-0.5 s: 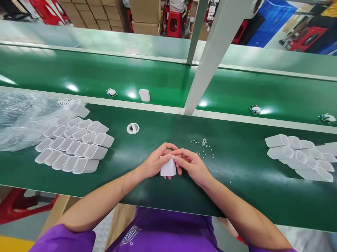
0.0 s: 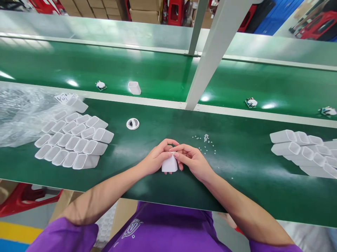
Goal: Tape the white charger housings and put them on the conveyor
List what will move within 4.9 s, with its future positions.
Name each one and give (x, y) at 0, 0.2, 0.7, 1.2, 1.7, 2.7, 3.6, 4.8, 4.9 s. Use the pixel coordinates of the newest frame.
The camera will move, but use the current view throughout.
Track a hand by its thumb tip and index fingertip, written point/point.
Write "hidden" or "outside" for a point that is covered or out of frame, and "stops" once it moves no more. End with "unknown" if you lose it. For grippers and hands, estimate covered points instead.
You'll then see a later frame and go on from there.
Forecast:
left hand: (175, 152)/(178, 147) (175, 153)/(177, 146) (174, 154)/(177, 146) (174, 154)/(178, 147) (173, 158)/(178, 148) stops
right hand: (173, 153)/(170, 153) (173, 154)/(169, 153) (173, 154)/(169, 154) (173, 156)/(170, 155) (173, 158)/(169, 156) (174, 161)/(171, 158) (174, 160)/(170, 156) (175, 157)/(168, 156) (175, 157)/(168, 156)

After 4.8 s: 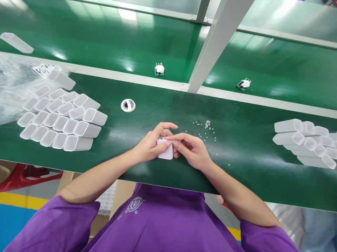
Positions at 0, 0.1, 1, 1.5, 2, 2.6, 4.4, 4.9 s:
left hand: (173, 143)/(177, 129) (173, 143)/(177, 129) (166, 134)/(171, 128) (166, 134)/(173, 126) (170, 142)/(176, 129) (168, 145)/(175, 132) (169, 149)/(175, 131) (170, 151)/(176, 133)
right hand: (173, 143)/(166, 141) (173, 142)/(166, 141) (175, 146)/(170, 137) (176, 145)/(170, 137) (172, 145)/(168, 140) (169, 147)/(168, 145) (170, 151)/(168, 148) (170, 151)/(169, 148)

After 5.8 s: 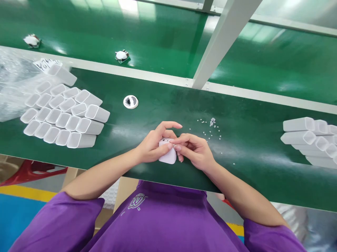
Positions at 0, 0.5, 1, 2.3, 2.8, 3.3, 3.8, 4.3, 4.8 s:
white charger housing: (168, 152) (169, 151) (169, 151) (174, 135) (173, 133) (172, 131) (170, 130) (165, 134) (191, 152)
left hand: (174, 145)/(180, 127) (174, 145)/(180, 128) (174, 146)/(180, 131) (175, 135)/(176, 120) unknown
right hand: (175, 148)/(171, 145) (174, 148)/(170, 145) (174, 147)/(171, 145) (180, 129)/(179, 132) (200, 121)/(202, 121) (245, 175)/(246, 165) (219, 180)/(216, 180) (222, 175)/(216, 176) (199, 145)/(194, 145)

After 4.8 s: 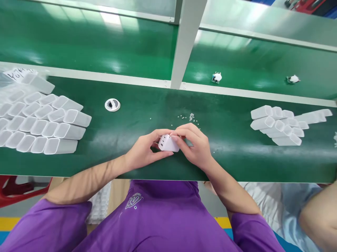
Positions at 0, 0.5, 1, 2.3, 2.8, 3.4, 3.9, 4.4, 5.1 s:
white charger housing: (169, 143) (168, 143) (166, 144) (162, 140) (162, 138) (164, 139) (164, 134) (162, 128) (166, 135)
left hand: (171, 153)/(172, 133) (172, 155)/(170, 135) (170, 155)/(169, 135) (167, 148)/(167, 131) (162, 141)/(168, 130) (158, 137)/(169, 132) (158, 130)/(167, 126) (156, 124)/(165, 119) (162, 135)/(169, 125)
right hand: (175, 135)/(171, 136) (175, 138)/(170, 138) (173, 140)/(169, 138) (173, 139)/(165, 135) (169, 142)/(161, 136) (169, 143)/(158, 137) (174, 132)/(170, 130) (159, 181)/(160, 178) (175, 155)/(171, 156)

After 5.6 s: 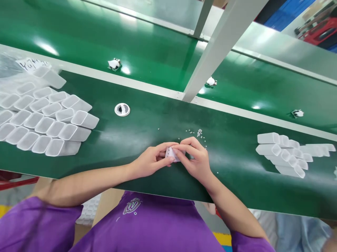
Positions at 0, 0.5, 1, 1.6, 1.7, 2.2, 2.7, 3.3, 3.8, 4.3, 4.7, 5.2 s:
left hand: (173, 159)/(179, 146) (171, 156)/(176, 148) (170, 155)/(177, 146) (174, 161)/(177, 148) (174, 161)/(177, 147) (174, 161)/(177, 145) (174, 160)/(176, 144) (170, 149)/(176, 140) (168, 146)/(174, 141) unknown
right hand: (177, 149)/(172, 149) (179, 147)/(175, 147) (181, 146)/(177, 146) (178, 151)/(174, 152) (177, 152)/(174, 152) (177, 153)/(174, 153) (178, 154)/(174, 154) (178, 154)/(165, 152) (175, 154)/(166, 149) (173, 154)/(167, 149) (173, 152)/(167, 147) (171, 153)/(171, 149)

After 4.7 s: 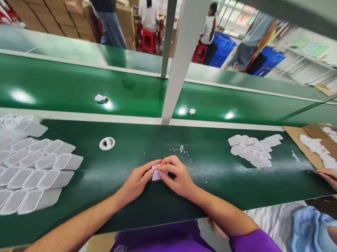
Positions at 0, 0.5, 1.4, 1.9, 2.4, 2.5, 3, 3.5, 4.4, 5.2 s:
white charger housing: (158, 173) (161, 173) (161, 172) (161, 172) (162, 173) (163, 171) (135, 170) (141, 166) (150, 178) (149, 179)
white tape roll: (107, 143) (107, 143) (107, 143) (107, 143) (107, 143) (107, 143) (107, 143) (152, 145) (168, 169) (165, 172)
left hand: (155, 168)/(162, 162) (155, 175)/(163, 159) (154, 175)/(163, 159) (154, 175)/(164, 160) (156, 172)/(161, 157) (159, 173)/(163, 157) (125, 166)/(135, 154) (135, 160)/(140, 151) (157, 178)/(157, 172) (155, 178)/(156, 174)
right hand: (161, 171)/(154, 168) (158, 173)/(158, 169) (157, 173)/(156, 170) (157, 172)/(156, 170) (159, 171)/(157, 167) (160, 168)/(159, 165) (123, 151)/(116, 140) (140, 135)/(139, 141) (165, 163)/(162, 161) (162, 166)/(159, 165)

